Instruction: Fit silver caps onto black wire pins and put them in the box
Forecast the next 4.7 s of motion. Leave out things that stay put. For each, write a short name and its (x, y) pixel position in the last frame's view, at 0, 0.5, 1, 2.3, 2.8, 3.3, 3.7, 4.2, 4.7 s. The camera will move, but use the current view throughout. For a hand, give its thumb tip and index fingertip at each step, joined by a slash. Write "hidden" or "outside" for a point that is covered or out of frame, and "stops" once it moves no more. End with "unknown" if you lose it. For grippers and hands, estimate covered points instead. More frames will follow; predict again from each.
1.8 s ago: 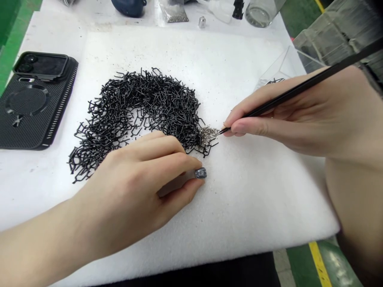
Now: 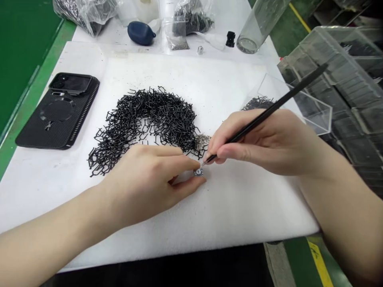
black tweezers: (267, 112) (258, 129) (254, 131) (269, 101) (268, 102) (267, 104) (256, 130) (254, 135) (254, 133)
left hand: (196, 170)/(191, 177) (199, 168)/(191, 178) (198, 171)/(193, 177) (194, 169)/(193, 175) (194, 172)/(192, 175) (196, 170)/(194, 174) (196, 168)/(177, 183) (198, 170)/(180, 181) (198, 173)/(181, 182)
right hand: (210, 166)/(216, 160) (207, 169)/(211, 169) (207, 166)/(211, 167) (214, 143)/(216, 137) (214, 144)/(215, 138) (215, 142)/(217, 138) (207, 170)/(212, 170) stops

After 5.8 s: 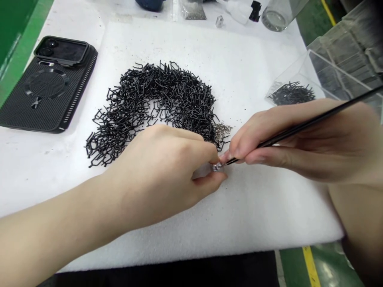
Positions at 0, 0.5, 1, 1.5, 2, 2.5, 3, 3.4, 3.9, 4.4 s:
black tweezers: (306, 124) (312, 121) (286, 158) (274, 176) stops
black wire pin: hidden hidden hidden hidden hidden (185, 67) (190, 68) (185, 72) (177, 67) (169, 70)
left hand: (217, 168)/(201, 173) (218, 170)/(202, 174) (216, 171)/(209, 170) (221, 177)/(212, 168) (220, 173)/(211, 170) (219, 172)/(212, 170) (217, 171)/(210, 170) stops
right hand: (233, 160)/(235, 162) (247, 160)/(248, 159) unknown

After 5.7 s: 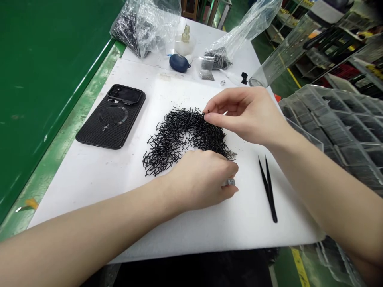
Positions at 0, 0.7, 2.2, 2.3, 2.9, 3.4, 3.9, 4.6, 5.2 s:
small silver metal jig: (230, 182) (230, 182) (240, 146) (241, 142) (242, 140) (243, 140) (243, 141) (242, 146) (242, 145)
black wire pin: (206, 112) (203, 115) (254, 129) (254, 132) (253, 137) (255, 137) (250, 143) (250, 147) (250, 146)
left hand: (228, 184)/(220, 184) (227, 185)/(220, 184) (258, 159)/(243, 146) (255, 157)/(244, 141) (253, 150)/(243, 136) (250, 150)/(246, 135) (258, 151)/(242, 137) (241, 158)/(250, 142) (241, 158)/(254, 140)
right hand: (205, 119)/(203, 117) (203, 118)/(200, 116) (249, 134)/(259, 127) (251, 136)/(260, 129) (249, 142)/(263, 123) (244, 144)/(263, 123) (249, 145)/(251, 149) (247, 149)/(254, 153) (247, 146)/(256, 147)

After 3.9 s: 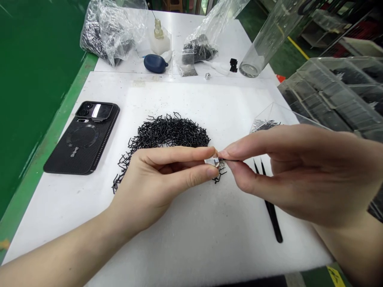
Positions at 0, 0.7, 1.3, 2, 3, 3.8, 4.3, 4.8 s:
small silver metal jig: (212, 162) (214, 165) (212, 165) (211, 163) (212, 195) stops
black wire pin: (225, 159) (226, 165) (226, 163) (228, 161) (245, 139) (242, 143) (243, 144) (247, 145)
left hand: (233, 173)/(216, 153) (220, 177)/(221, 162) (219, 177)/(225, 160) (222, 177)/(223, 145) (228, 197)/(238, 173) (208, 184)/(271, 151) (203, 181)/(270, 150) (203, 183)/(260, 155)
right hand: (228, 158)/(221, 174) (227, 164)/(226, 178) (226, 160)/(229, 169) (226, 162)/(231, 163) (237, 143)/(256, 133) (235, 146)/(253, 142) (235, 147)/(255, 145) (240, 147)/(258, 146)

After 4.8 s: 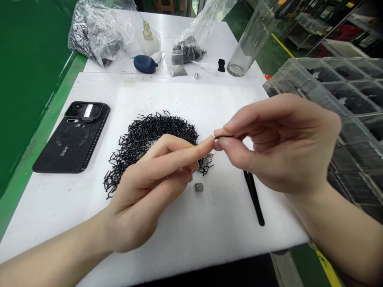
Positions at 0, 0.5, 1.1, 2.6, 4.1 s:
black tweezers: (253, 190) (253, 190) (253, 190) (260, 131) (246, 160)
black wire pin: (223, 136) (245, 99) hidden hidden hidden
left hand: (186, 172)/(228, 142) (184, 165)/(204, 123) (200, 186)/(212, 189) (202, 181)/(191, 197) (204, 185)/(195, 196)
right hand: (219, 139)/(228, 135) (243, 104)/(255, 94) (287, 120)/(280, 121) (215, 153)/(218, 151) (213, 182)/(216, 181)

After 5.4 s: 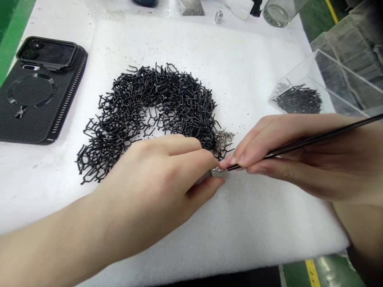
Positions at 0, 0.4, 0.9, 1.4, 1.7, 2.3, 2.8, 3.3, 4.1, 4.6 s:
black tweezers: (306, 142) (345, 89) (350, 90) (346, 91) (343, 97) (309, 144) (305, 141) (303, 141) (356, 78) (354, 96)
left hand: (213, 167)/(204, 170) (211, 164)/(201, 177) (207, 166)/(202, 182) (209, 167)/(206, 177) (211, 168)/(199, 182) (214, 168)/(204, 177) (211, 169)/(203, 174) (208, 169)/(201, 176) (209, 165)/(213, 173) (210, 168)/(208, 177)
right hand: (235, 175)/(244, 172) (253, 122)/(261, 122) (244, 132)/(247, 129) (245, 132)/(250, 129) (246, 133)/(256, 133) (236, 179)/(238, 176) (239, 177)/(241, 172) (241, 172)/(246, 170) (247, 126)/(250, 128) (250, 142)/(260, 141)

